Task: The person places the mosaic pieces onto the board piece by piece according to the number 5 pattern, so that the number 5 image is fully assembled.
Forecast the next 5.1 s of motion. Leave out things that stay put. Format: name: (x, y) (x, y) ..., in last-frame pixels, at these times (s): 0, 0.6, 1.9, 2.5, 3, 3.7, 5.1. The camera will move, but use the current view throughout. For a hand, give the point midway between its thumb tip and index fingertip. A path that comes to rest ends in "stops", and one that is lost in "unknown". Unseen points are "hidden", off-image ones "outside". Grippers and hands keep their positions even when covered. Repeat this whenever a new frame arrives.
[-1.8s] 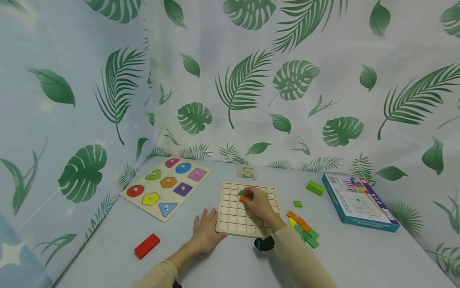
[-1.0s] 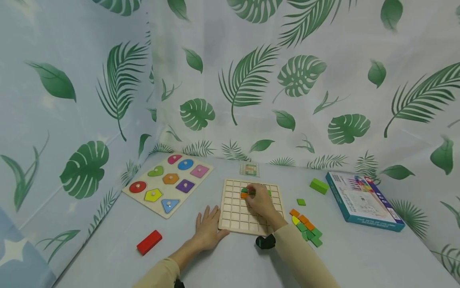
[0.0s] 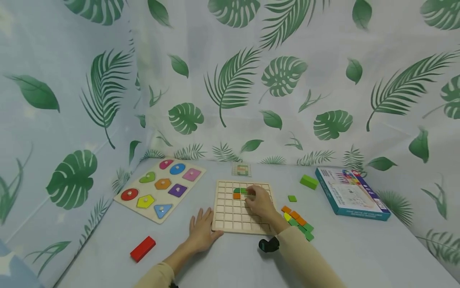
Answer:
orange square tile: (286, 210) hidden (284, 207) (281, 202) (270, 199) (251, 200) (235, 202)
right hand: (253, 194) (281, 197) (290, 204) (289, 201) (277, 198) (258, 197) (243, 198)

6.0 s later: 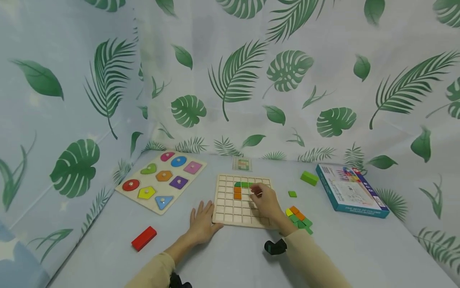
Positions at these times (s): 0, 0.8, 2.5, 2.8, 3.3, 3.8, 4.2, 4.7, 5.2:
orange square tile: (294, 210) hidden (293, 206) (290, 202) (278, 201) (264, 198) (256, 195) (247, 196) (244, 195)
right hand: (258, 191) (289, 192) (299, 202) (297, 198) (285, 196) (271, 193) (263, 192) (255, 192) (252, 194)

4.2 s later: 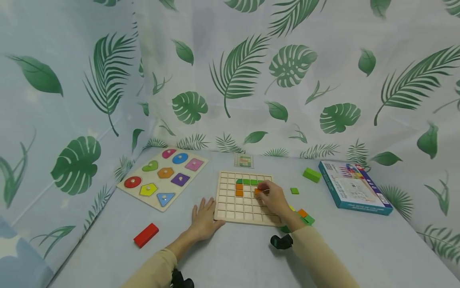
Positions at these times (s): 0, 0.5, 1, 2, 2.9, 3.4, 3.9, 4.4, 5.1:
orange square tile: (257, 193) (249, 194) stops
right hand: (265, 189) (256, 189) (254, 191) (261, 188) (289, 190) (302, 197) (308, 207) (312, 210) (312, 210)

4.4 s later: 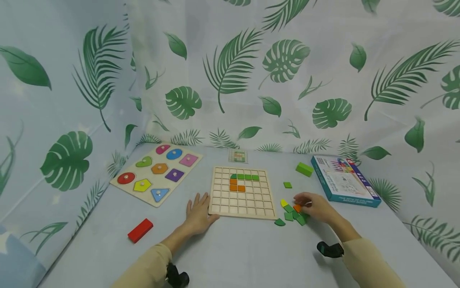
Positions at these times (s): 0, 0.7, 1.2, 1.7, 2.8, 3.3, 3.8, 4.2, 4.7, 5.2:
orange square tile: (298, 208) (298, 207) (294, 200) (284, 195) (262, 188) (255, 187) (249, 188) stops
right hand: (304, 203) (304, 204) (301, 197) (293, 193) (270, 185) (264, 184) (257, 186) (257, 186) (270, 180) (286, 187)

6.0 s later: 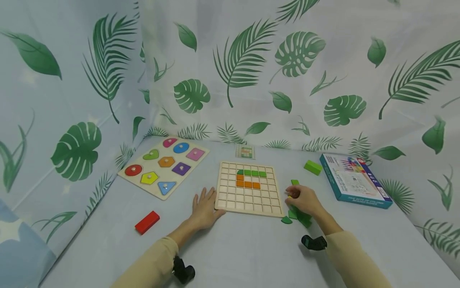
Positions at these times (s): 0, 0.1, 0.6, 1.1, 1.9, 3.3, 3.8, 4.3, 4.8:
yellow quarter-circle tile: (290, 198) (289, 197) (290, 195) (289, 195) (287, 192) (264, 185) stops
right hand: (293, 195) (293, 195) (293, 192) (293, 192) (294, 189) (270, 182) (270, 183) (273, 181) (288, 181)

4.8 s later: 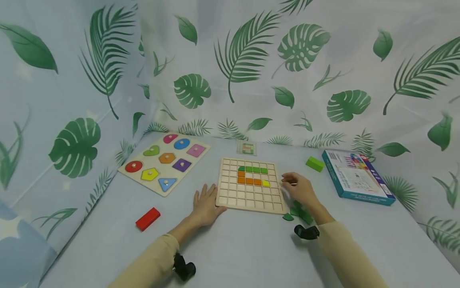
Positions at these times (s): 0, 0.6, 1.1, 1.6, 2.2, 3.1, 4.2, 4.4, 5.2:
green square tile: hidden (298, 205) (298, 205) (297, 204) (294, 199) (279, 192) (266, 190) stops
right hand: (290, 179) (298, 183) (303, 197) (304, 200) (302, 195) (286, 187) (274, 188) (275, 187) (286, 185)

